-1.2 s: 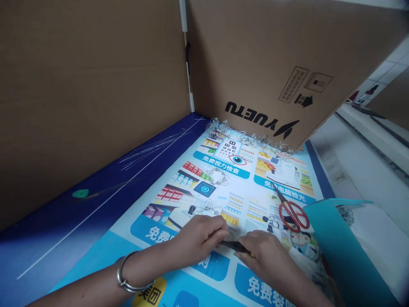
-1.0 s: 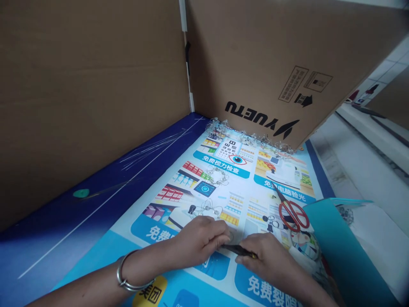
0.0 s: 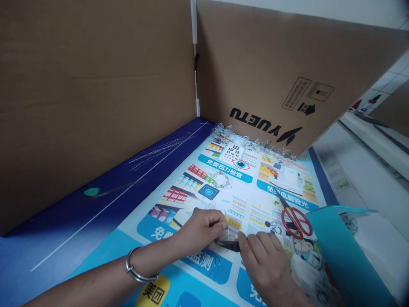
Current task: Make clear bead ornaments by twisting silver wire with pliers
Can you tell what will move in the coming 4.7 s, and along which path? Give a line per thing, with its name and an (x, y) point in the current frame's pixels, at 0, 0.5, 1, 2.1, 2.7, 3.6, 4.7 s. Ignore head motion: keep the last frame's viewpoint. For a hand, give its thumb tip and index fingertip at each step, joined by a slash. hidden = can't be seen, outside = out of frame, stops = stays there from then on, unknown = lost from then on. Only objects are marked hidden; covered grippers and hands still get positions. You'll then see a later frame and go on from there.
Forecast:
black pliers with yellow handles: (235, 246) (234, 245) (233, 246) (237, 254) (261, 228) (267, 231) (272, 231)
silver wire piece with clear beads: (224, 235) (223, 235) (224, 236) (229, 246) (248, 217) hidden hidden
left hand: (227, 224)/(223, 234) (227, 225)/(222, 235) (227, 226)/(222, 236) (224, 244)/(230, 244) (244, 224)/(245, 227) (243, 251)/(243, 256) (242, 245)/(243, 245)
right hand: (247, 249)/(239, 235) (247, 249)/(237, 235) (246, 249)/(237, 236) (235, 258)/(239, 261) (258, 229)/(257, 233) (261, 233)/(259, 226) (267, 235)/(261, 232)

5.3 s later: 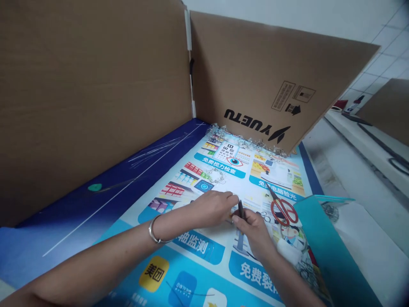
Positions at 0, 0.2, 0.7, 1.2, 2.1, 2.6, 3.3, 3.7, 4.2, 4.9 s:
black pliers with yellow handles: (242, 212) (238, 208) (236, 206) (238, 207) (241, 207) (241, 207) (240, 207) (237, 210) (234, 211) (234, 212)
silver wire piece with clear beads: (235, 213) (230, 207) (227, 208) (229, 208) (231, 210) (231, 209) (230, 208) (224, 202) (222, 205) (222, 205)
left hand: (229, 210)/(231, 207) (227, 202)/(230, 200) (228, 200)/(226, 204) (230, 202)/(226, 209) (230, 205)/(229, 214) (230, 206)/(227, 212) (227, 207)/(229, 213) (224, 191)/(222, 196) stops
right hand: (236, 217)/(235, 221) (231, 210)/(231, 214) (228, 209)/(228, 213) (230, 209)/(229, 211) (233, 208)/(233, 212) (234, 208)/(234, 215) (233, 208)/(232, 214) (242, 211)/(238, 204) stops

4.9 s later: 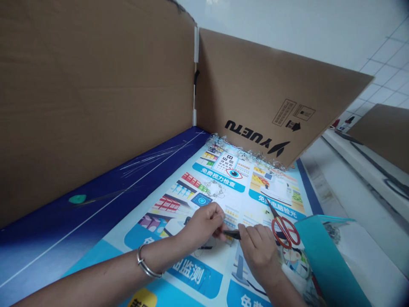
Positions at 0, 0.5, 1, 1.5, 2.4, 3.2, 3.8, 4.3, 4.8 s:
black pliers with yellow handles: (236, 235) (237, 238) (239, 247) (237, 245) (231, 242) (229, 242) (229, 243) (229, 242) (233, 248)
silver wire piece with clear beads: (223, 227) (224, 225) (228, 235) (226, 231) (221, 233) (221, 236) (221, 236) (222, 235) (224, 233)
left hand: (227, 215)/(223, 219) (226, 216)/(225, 221) (230, 226)/(228, 232) (227, 220)/(222, 229) (227, 221)/(220, 228) (226, 227)/(220, 234) (227, 228)/(221, 234) (224, 225)/(219, 233) (226, 229)/(223, 232)
right hand: (244, 236)/(239, 225) (236, 241)/(237, 241) (234, 256)/(237, 265) (231, 253)/(235, 257) (242, 244)/(234, 230) (240, 243)/(232, 231) (239, 245)/(232, 233) (237, 244)/(232, 235) (230, 254)/(235, 256)

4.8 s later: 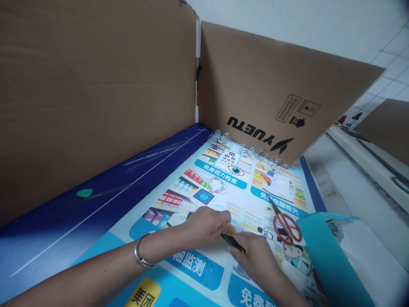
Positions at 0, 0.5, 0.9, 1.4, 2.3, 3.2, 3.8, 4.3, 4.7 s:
black pliers with yellow handles: (234, 243) (237, 243) (259, 221) (262, 225) (259, 225) (257, 226) (252, 226) (253, 228) (249, 226)
silver wire piece with clear beads: (226, 229) (226, 228) (242, 218) (247, 221) hidden hidden hidden hidden hidden
left hand: (227, 224)/(224, 227) (226, 218)/(222, 223) (239, 219)/(237, 224) (243, 225)/(243, 226) (207, 276)/(204, 279) (210, 269)/(210, 270) (212, 275)/(217, 276) (219, 291)/(224, 300) (217, 267)/(218, 274)
right hand: (231, 248)/(236, 250) (232, 251)/(243, 254) (254, 224)/(249, 221) (260, 229)/(253, 225) (255, 230)/(251, 227) (254, 231)/(249, 226) (248, 231)/(245, 227) (248, 234)/(244, 226) (245, 230)/(245, 229)

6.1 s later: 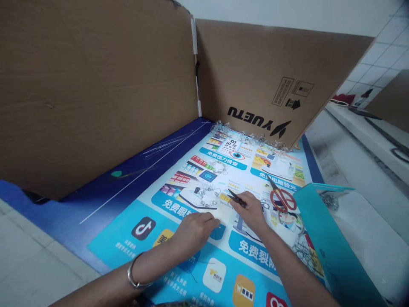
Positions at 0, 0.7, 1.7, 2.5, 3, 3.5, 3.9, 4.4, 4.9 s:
black pliers with yellow handles: (238, 200) (237, 200) (237, 201) (243, 192) (239, 193) stops
left hand: (215, 226)/(220, 224) (215, 227)/(217, 227) (214, 230)/(218, 234) (223, 181)/(223, 183) (230, 179)/(228, 183) (233, 181)/(230, 186) (232, 179)/(227, 184) stops
right hand: (233, 202)/(234, 200) (233, 203)/(233, 200) (232, 203)/(234, 200) (246, 193)/(245, 186) (245, 194)/(242, 187) stops

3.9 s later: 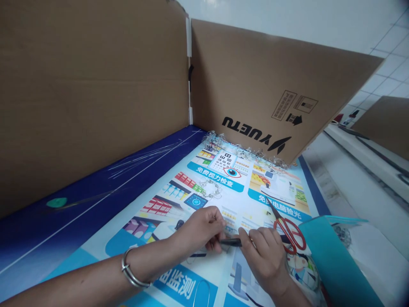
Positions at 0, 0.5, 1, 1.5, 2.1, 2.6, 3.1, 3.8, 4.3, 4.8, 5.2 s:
silver wire piece with clear beads: (222, 235) (223, 235) (223, 234) (223, 232) (224, 236) (219, 226) (221, 224) (219, 239) stops
left hand: (230, 220)/(224, 226) (229, 220)/(223, 227) (229, 220)/(223, 227) (228, 222)/(224, 227) (228, 227)/(225, 232) (223, 220)/(219, 229) (223, 216)/(217, 225) (225, 230)/(219, 238) stops
right hand: (244, 241)/(239, 231) (244, 241)/(240, 232) (245, 241)/(240, 231) (236, 246)/(241, 249) (233, 257)/(248, 265) (232, 249)/(246, 258) (235, 244)/(240, 249) (240, 248)/(234, 237) stops

